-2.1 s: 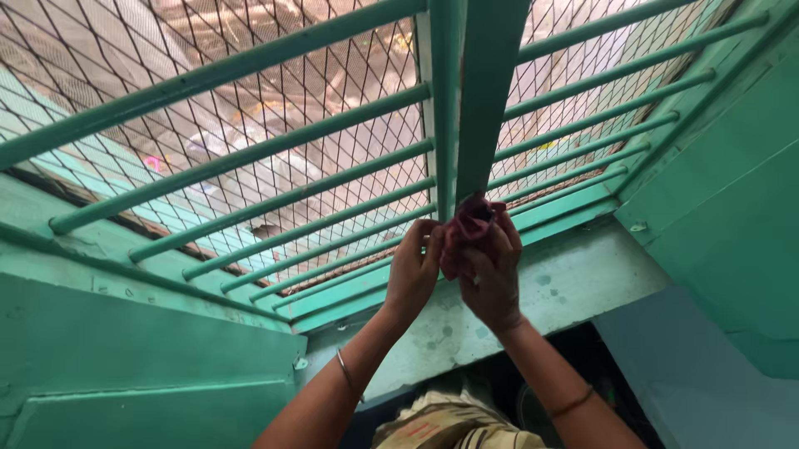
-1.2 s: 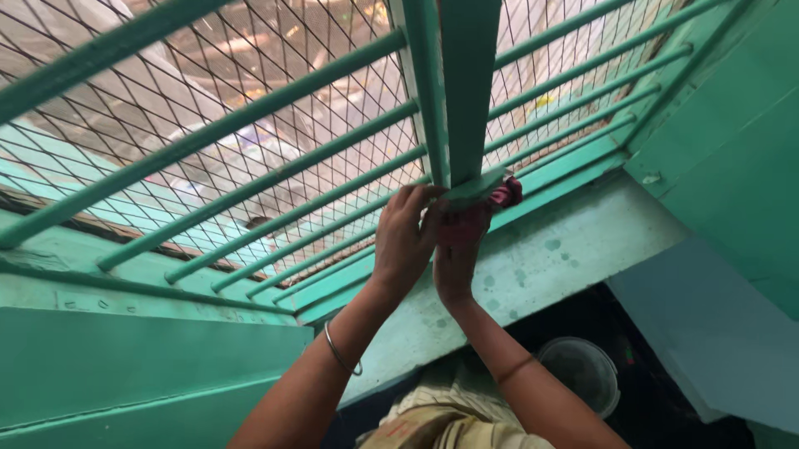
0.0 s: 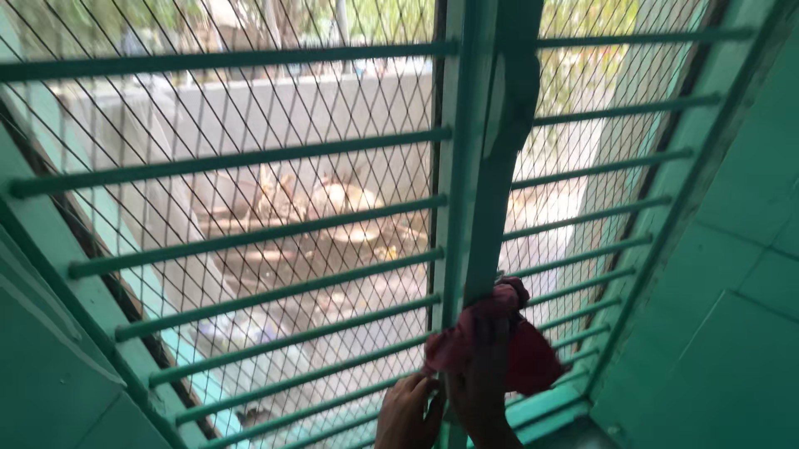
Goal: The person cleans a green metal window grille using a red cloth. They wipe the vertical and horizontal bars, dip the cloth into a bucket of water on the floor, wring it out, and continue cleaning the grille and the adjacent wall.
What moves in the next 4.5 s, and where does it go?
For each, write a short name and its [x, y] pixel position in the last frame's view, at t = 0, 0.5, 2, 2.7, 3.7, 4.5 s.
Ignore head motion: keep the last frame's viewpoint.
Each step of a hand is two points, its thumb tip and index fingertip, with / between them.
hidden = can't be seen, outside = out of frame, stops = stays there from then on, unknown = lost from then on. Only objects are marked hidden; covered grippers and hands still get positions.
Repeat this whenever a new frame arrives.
red cloth: [496, 339] [468, 260] [515, 221] [506, 230] outside outside
green wooden turn latch: [516, 102] [516, 102] [432, 141] [439, 150] [464, 218] [464, 218]
left hand: [441, 399]/[441, 388] [428, 327]/[430, 311] [423, 175]/[388, 100] [411, 172]/[395, 121] [428, 200]/[408, 134] [449, 129]/[433, 51]
right hand: [454, 349]/[468, 315] [432, 255]/[455, 203] [503, 227]/[519, 183] [475, 217]/[498, 169] outside outside

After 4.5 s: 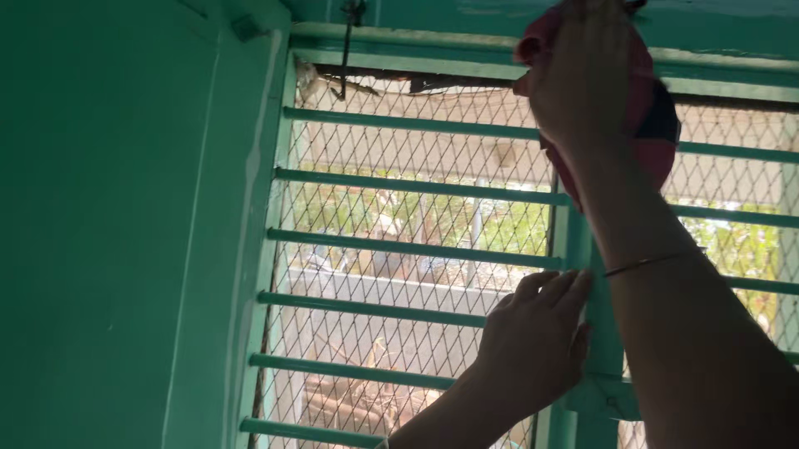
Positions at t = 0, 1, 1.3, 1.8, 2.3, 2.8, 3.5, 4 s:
red cloth: [612, 100] [467, 104] [511, 121] [393, 102] [333, 85] [320, 169] [318, 191] [281, 194]
left hand: [585, 333]/[582, 276] [423, 281]/[425, 264] [395, 270]/[399, 254] [306, 118]/[239, 79] outside/[223, 21] outside outside/[202, 6] outside
right hand: [547, 61]/[543, 17] [437, 116]/[455, 83] [491, 108]/[506, 89] [371, 97]/[383, 68] [257, 50]/[280, 25] [237, 80]/[233, 66] [243, 90]/[236, 41] [224, 100]/[229, 52]

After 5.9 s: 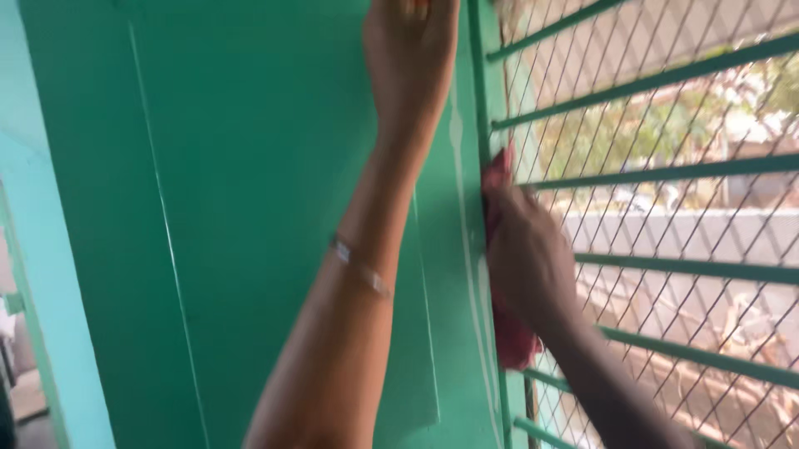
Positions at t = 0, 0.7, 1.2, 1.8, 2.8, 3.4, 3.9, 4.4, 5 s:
red cloth: [506, 262] [496, 239] [516, 363] [518, 374] [546, 281] [541, 377] [521, 359] [482, 343] [460, 369]
right hand: [491, 201]/[488, 186] [502, 223]/[496, 202] [538, 307]/[519, 286] [516, 375]/[534, 343] [491, 304]/[504, 281] [519, 409]/[520, 376] [520, 326]/[538, 297] [439, 377]/[470, 331] [419, 433]/[446, 376]

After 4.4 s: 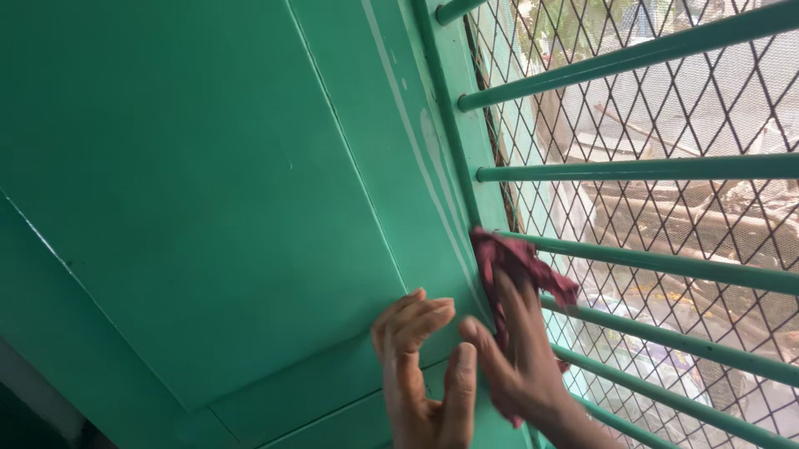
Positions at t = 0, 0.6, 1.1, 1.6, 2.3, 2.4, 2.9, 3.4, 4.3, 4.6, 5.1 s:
red cloth: [514, 281] [494, 310] [503, 349] [507, 350] [530, 388] [537, 398] [539, 402] [539, 411] [531, 402] [539, 424] [540, 425]
left hand: [463, 347]/[446, 309] [442, 384]/[425, 354] [430, 373]/[414, 344] [440, 375]/[428, 351] [509, 420]/[492, 384] [511, 427]/[496, 390] [512, 441]/[504, 408] [513, 443]/[511, 413] [524, 448]/[523, 423] outside/[523, 427] outside/[530, 434]
right hand: [470, 325]/[499, 269] [458, 380]/[479, 319] [468, 396]/[489, 346] [473, 399]/[490, 355] [510, 415]/[515, 389] [518, 420]/[521, 405] [526, 422]/[529, 434] [523, 422]/[527, 434] [528, 419]/[528, 411] [537, 439]/[530, 421] outside/[529, 436]

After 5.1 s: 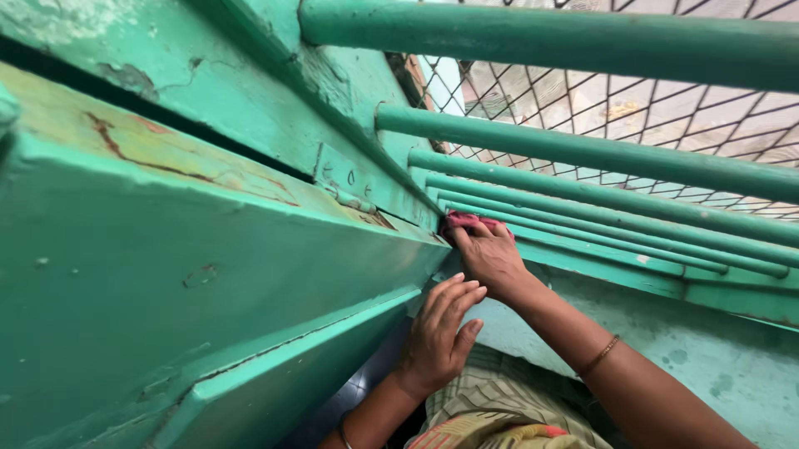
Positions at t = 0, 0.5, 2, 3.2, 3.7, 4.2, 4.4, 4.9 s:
red cloth: [472, 226] [498, 238] [560, 274] [569, 263] [558, 255] [506, 249] [511, 253] [505, 251]
left hand: [480, 328]/[483, 295] [479, 322]/[483, 293] [510, 318]/[515, 288] [510, 310]/[515, 280] [483, 297]/[480, 266] [470, 285]/[455, 250] [466, 283]/[453, 249] [476, 285]/[463, 253]
right hand: [468, 262]/[459, 241] [480, 271]/[474, 246] [577, 284]/[577, 276] [519, 250]/[530, 231] [507, 249]/[512, 222] [460, 246]/[460, 210] [451, 245]/[451, 217] [449, 248]/[446, 215]

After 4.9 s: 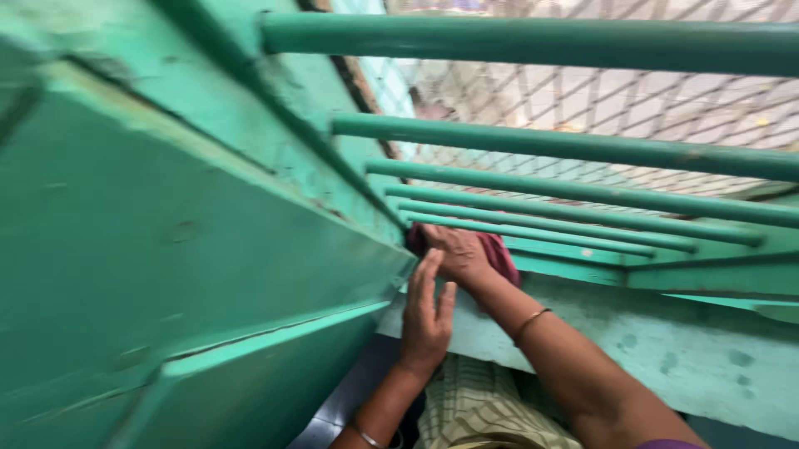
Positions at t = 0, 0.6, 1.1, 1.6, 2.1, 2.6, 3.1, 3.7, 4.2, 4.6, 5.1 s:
red cloth: [477, 251] [499, 249] [544, 274] [546, 245] [514, 228] [533, 241] [589, 415] outside [535, 417] [530, 397] [565, 424]
left hand: [450, 284]/[436, 253] [466, 287]/[454, 257] [479, 293]/[471, 261] [479, 301]/[469, 269] [476, 305]/[468, 273] [447, 310]/[445, 279] [526, 395]/[534, 337] [546, 433]/[549, 425] [516, 417]/[519, 405] [499, 405]/[500, 403] [510, 409]/[515, 403]
right hand: [424, 251]/[418, 218] [456, 256]/[451, 225] [528, 262]/[544, 239] [502, 251]/[521, 224] [488, 252]/[492, 230] [520, 260]/[520, 245] [680, 434]/[645, 391] outside [547, 422]/[552, 417] [537, 375]/[541, 376] [573, 441]/[576, 437]

